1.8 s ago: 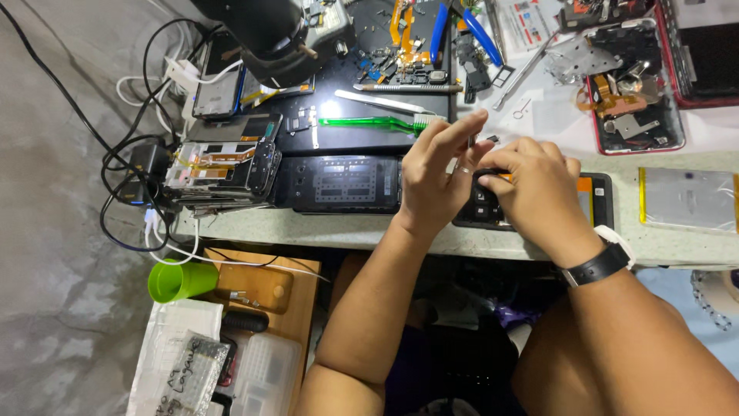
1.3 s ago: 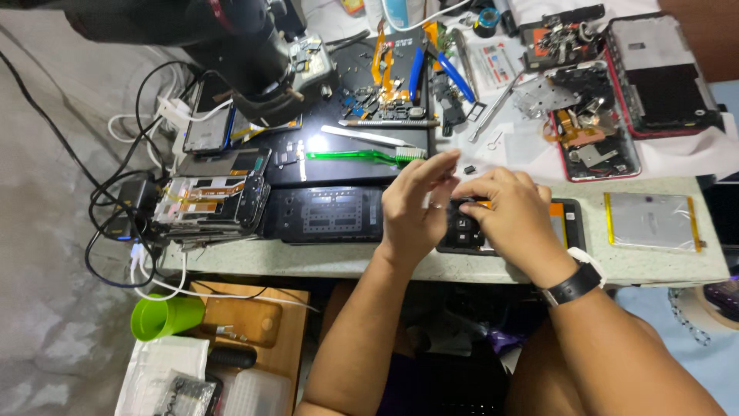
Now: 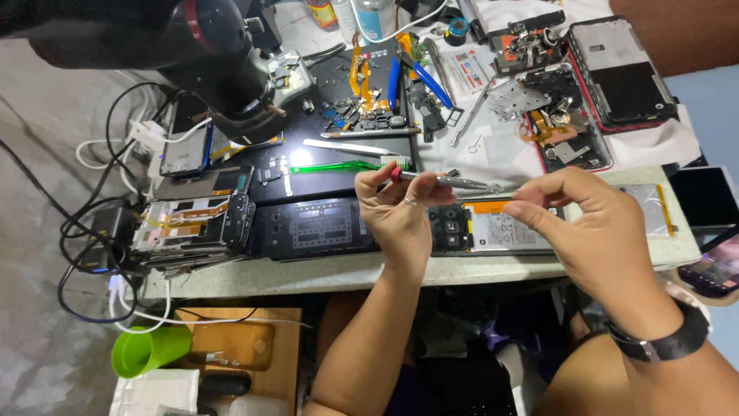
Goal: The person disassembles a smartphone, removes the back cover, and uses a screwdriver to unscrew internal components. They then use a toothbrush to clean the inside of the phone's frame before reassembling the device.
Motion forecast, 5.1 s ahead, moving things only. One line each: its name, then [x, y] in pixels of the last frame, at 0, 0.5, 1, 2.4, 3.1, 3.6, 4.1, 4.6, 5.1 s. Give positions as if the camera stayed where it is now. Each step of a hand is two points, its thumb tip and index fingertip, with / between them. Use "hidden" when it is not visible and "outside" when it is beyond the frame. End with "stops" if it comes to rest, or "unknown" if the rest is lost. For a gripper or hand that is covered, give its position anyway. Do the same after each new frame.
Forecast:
precision screwdriver with red cap: [445, 181] [449, 185] [447, 181] [450, 178] [452, 180] [421, 157] [433, 165] stops
left hand: [421, 179]/[395, 170] [431, 182]/[400, 174] [431, 178]/[396, 177] [430, 173]/[402, 168] [431, 173]/[401, 168] [391, 159]/[355, 143] [415, 174]/[370, 164] [421, 178]/[380, 170] [421, 180]/[380, 171]
right hand: [511, 209]/[522, 199] [505, 206]/[516, 191] [502, 192]/[508, 184] [504, 187]/[513, 181] [511, 195]/[517, 190] [540, 171]/[537, 172] [520, 175]/[513, 175] [507, 181]/[506, 179] [506, 182]/[504, 179]

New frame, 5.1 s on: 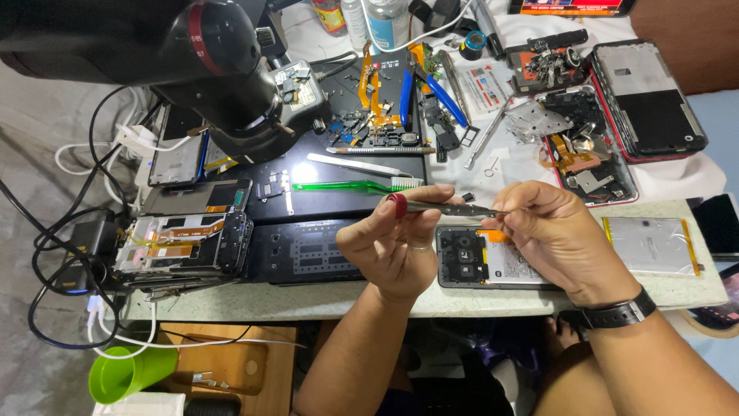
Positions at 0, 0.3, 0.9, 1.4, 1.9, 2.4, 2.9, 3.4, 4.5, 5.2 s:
precision screwdriver with red cap: [445, 208] [451, 212] [454, 200] [443, 189] [440, 190] [475, 199] [478, 203] [482, 209] [472, 213] [471, 223]
left hand: [430, 215]/[389, 208] [441, 222]/[406, 212] [461, 205]/[409, 200] [460, 199]/[401, 183] [450, 192]/[395, 170] [481, 208]/[480, 176] [482, 209]/[491, 177] [485, 214]/[496, 184] [477, 217]/[480, 188] [477, 209]/[485, 188]
right hand: [513, 216]/[512, 213] [510, 209]/[509, 205] [518, 202]/[510, 201] [513, 201]/[508, 199] [514, 197]/[501, 191] [488, 273]/[488, 244] [487, 276]/[487, 243] [487, 273]/[493, 246] [471, 248]/[467, 228] [469, 248]/[471, 229]

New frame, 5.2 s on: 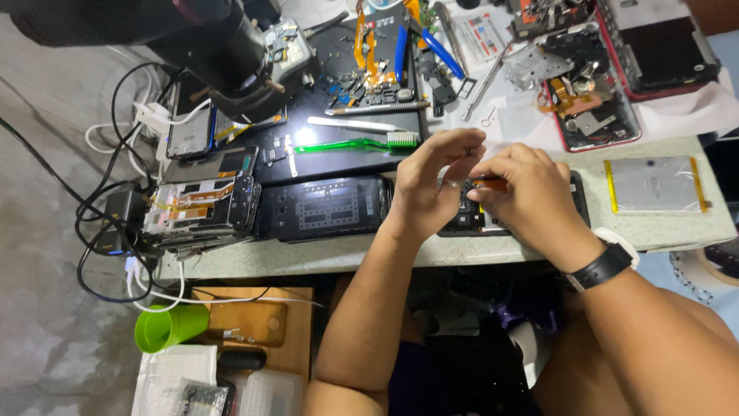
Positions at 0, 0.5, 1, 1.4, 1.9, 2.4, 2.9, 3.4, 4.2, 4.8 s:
precision screwdriver with red cap: [468, 168] [473, 160] [471, 170] [476, 162] [479, 166] [482, 165] [432, 139] [414, 148] [423, 152] [426, 151]
left hand: [475, 154]/[478, 128] [485, 160]/[481, 130] [482, 157]/[487, 136] [487, 168]/[488, 132] [486, 159]/[494, 131] [482, 164]/[497, 130] [438, 143]/[395, 111] [403, 144]/[358, 139] [418, 147]/[370, 143] [420, 148]/[371, 145]
right hand: [473, 199]/[475, 180] [477, 197]/[474, 180] [476, 199]/[479, 181] [477, 197]/[479, 183] [477, 197]/[480, 175] [476, 197]/[480, 178] [473, 195]/[476, 176] [482, 166]/[487, 142] [475, 167]/[483, 150] [480, 159]/[485, 150]

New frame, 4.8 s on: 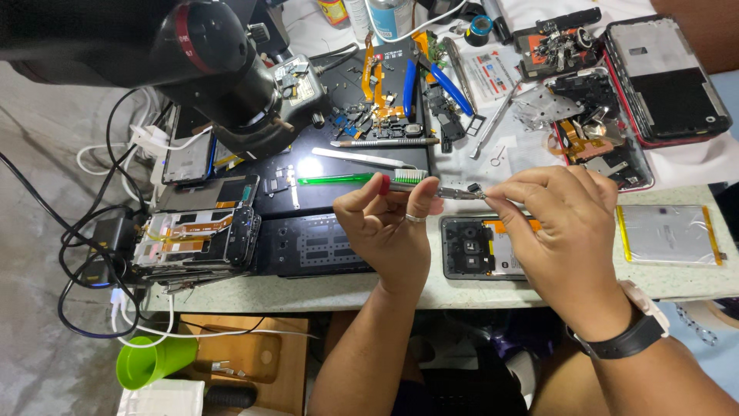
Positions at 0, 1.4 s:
precision screwdriver with red cap: [436, 191] [420, 195]
left hand: [430, 187]/[381, 183] [407, 204]/[360, 205]
right hand: [491, 201]/[496, 193] [505, 186]/[495, 188]

